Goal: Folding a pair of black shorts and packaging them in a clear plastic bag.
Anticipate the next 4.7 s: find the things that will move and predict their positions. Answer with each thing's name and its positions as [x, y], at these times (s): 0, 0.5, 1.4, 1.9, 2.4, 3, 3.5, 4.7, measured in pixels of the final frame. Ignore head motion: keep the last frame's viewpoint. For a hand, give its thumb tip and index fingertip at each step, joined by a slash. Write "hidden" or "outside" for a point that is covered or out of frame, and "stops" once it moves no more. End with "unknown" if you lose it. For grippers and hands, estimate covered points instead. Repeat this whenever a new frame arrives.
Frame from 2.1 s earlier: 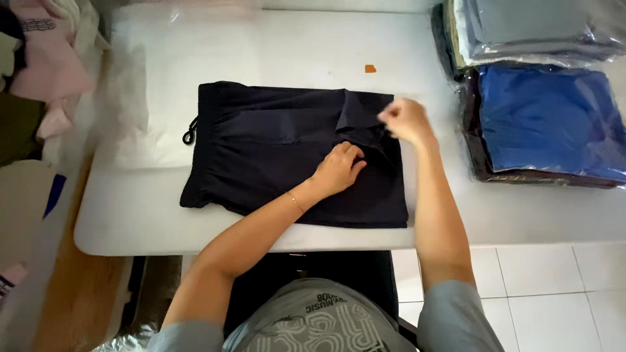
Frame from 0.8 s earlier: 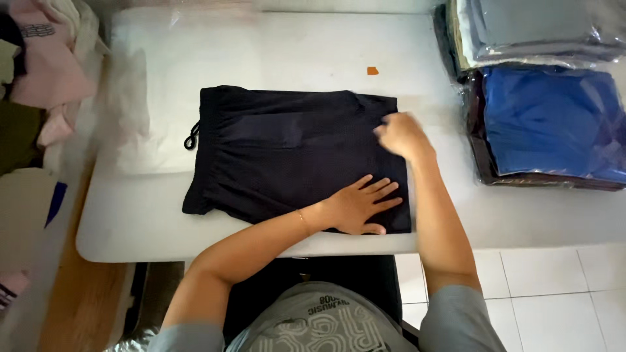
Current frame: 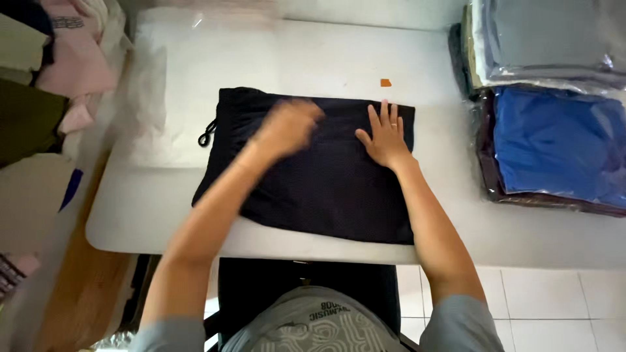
black shorts: [313, 166] [311, 161] [312, 160] [312, 160] [313, 162] [310, 164] [308, 164] [337, 70]
left hand: [312, 123]/[314, 117] [247, 89]/[235, 91] [272, 171]/[273, 144] [269, 179]/[271, 154] [231, 218]/[231, 209] [287, 232]/[294, 233] [301, 204]/[311, 221] [206, 57]/[197, 67]
right hand: [357, 131]/[372, 108] [357, 130]/[383, 110] [357, 129]/[392, 110] [372, 179]/[398, 149] [381, 231]/[375, 200] [323, 107]/[322, 93] [303, 119]/[309, 103] [480, 56]/[479, 45]

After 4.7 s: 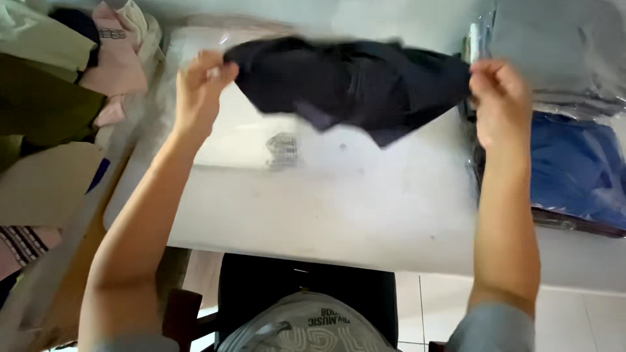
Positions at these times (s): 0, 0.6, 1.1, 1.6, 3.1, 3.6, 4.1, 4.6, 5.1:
black shorts: [347, 86] [325, 163] [326, 169] stops
left hand: [234, 69]/[226, 77] [257, 194]/[242, 205] [278, 138]/[269, 144] [342, 168]/[342, 153] [317, 157]/[313, 132] [295, 210]/[327, 191] [267, 193]/[282, 188] [247, 208]/[279, 197] [313, 178]/[312, 154]
right hand: [475, 80]/[473, 71] [394, 202]/[394, 197] [372, 142]/[377, 147] [380, 205]/[401, 195] [345, 152]/[365, 133] [354, 214]/[351, 181] [412, 208]/[412, 206] [398, 221]/[400, 219] [335, 166]/[343, 138]

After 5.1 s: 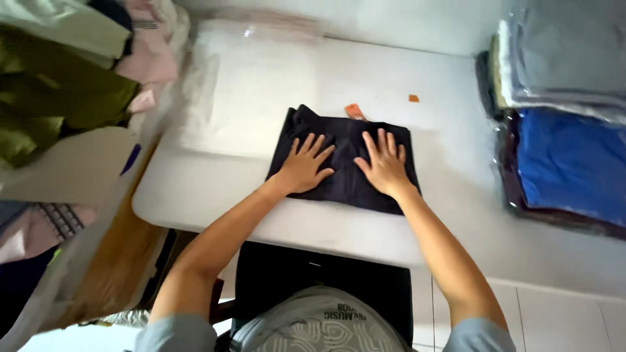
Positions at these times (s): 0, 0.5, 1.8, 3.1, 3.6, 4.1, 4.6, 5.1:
clear plastic bag: hidden hidden [245, 87] [375, 101] [357, 103] [302, 127] [288, 140] [280, 139]
left hand: [334, 171]/[333, 147] [303, 115]/[291, 118] [261, 110]/[258, 98] [287, 91]/[280, 89] [255, 81]/[246, 67] [164, 71]/[192, 62] [242, 108]/[199, 95] [247, 99]/[227, 81]
right hand: [356, 160]/[366, 133] [354, 155]/[357, 138] [297, 158]/[300, 132] [483, 120]/[446, 94] [508, 116]/[471, 91] [406, 149]/[406, 144] [417, 129]/[385, 134] [359, 158]/[362, 155]

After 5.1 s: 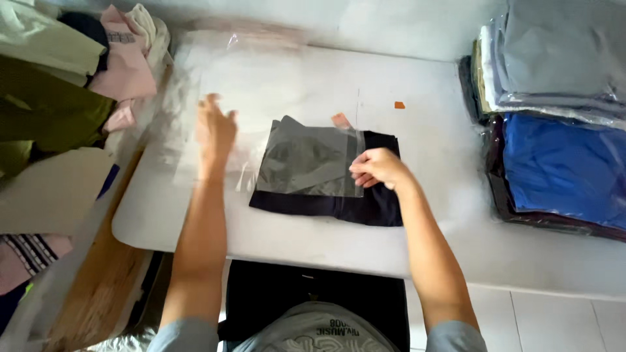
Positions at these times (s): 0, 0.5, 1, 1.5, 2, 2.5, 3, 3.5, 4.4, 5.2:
black shorts: [330, 174] [330, 174] [330, 174] [331, 172] [336, 172] [355, 177] [357, 171] [391, 157] [382, 190] [384, 182]
clear plastic bag: [269, 152] [258, 140] [252, 122] [239, 122] [239, 122] [239, 122] [239, 122] [247, 134] [257, 138] [257, 138]
left hand: [234, 112]/[212, 95] [320, 166]/[317, 161] [281, 139]/[285, 131] [282, 197]/[267, 189] [282, 180]/[263, 181] [359, 188]/[353, 177] [308, 154]/[307, 145] [311, 173]/[303, 164] [336, 160]/[334, 141] [317, 156]/[314, 142]
right hand: [351, 168]/[353, 163] [330, 178]/[328, 170] [337, 162]/[349, 150] [375, 165]/[399, 166] [378, 160]/[396, 132] [366, 138]/[362, 162] [355, 155]/[366, 150] [396, 153]/[401, 143] [384, 185]/[382, 177] [385, 173]/[382, 166]

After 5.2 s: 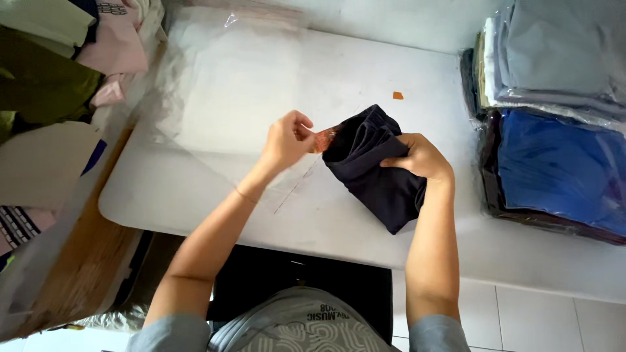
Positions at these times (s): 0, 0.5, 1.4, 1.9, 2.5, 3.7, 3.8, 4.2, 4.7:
black shorts: [378, 169] [369, 171] [370, 169] [370, 170] [368, 164] [366, 146] [363, 147] [344, 167] [337, 187]
clear plastic bag: [252, 119] [252, 119] [252, 119] [252, 119] [252, 120] [248, 123] [247, 127] [254, 137] [256, 131]
left hand: [313, 141]/[310, 127] [313, 140]/[307, 133] [323, 157]/[329, 147] [331, 159]/[333, 155] [305, 158]/[292, 149] [302, 174]/[304, 152] [305, 172]/[304, 155] [312, 169]/[301, 169] [268, 138]/[276, 135]
right hand: [380, 162]/[377, 154] [371, 168]/[369, 156] [378, 166]/[374, 153] [374, 166]/[372, 155] [366, 153]/[357, 123] [379, 129]/[375, 99] [375, 126]/[375, 96] [345, 151]/[346, 122] [341, 170]/[314, 149]

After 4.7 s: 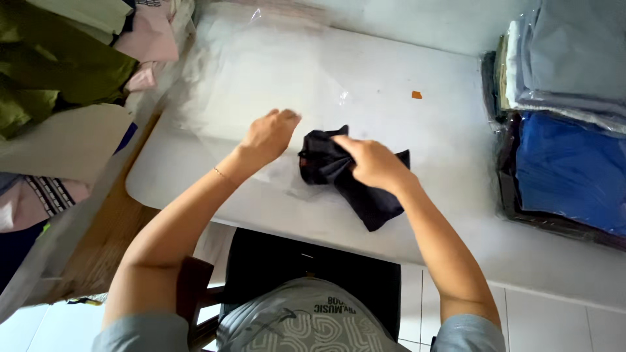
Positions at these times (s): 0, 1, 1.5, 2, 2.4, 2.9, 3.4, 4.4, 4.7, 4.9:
black shorts: [352, 178] [304, 133] [314, 134] [297, 131] [291, 125] [295, 108] [304, 109] [317, 115] [321, 117] [322, 118]
clear plastic bag: [276, 122] [276, 113] [289, 106] [306, 119] [306, 124] [304, 119] [310, 124] [318, 134] stops
left hand: [286, 130]/[294, 127] [286, 173]/[286, 168] [330, 130]/[316, 83] [362, 111]/[366, 112] [373, 133]/[389, 120] [354, 229]/[343, 195] [343, 204]/[325, 173] [349, 232]/[343, 195] [337, 206]/[351, 202] [325, 173]/[332, 159]
right hand: [357, 162]/[332, 140] [296, 112]/[314, 120] [295, 115]/[296, 85] [298, 129]/[292, 94] [297, 126]/[297, 89] [297, 92]/[299, 64] [328, 107]/[343, 73] [308, 85]/[334, 71] [313, 89]/[336, 75] [326, 92]/[347, 82]

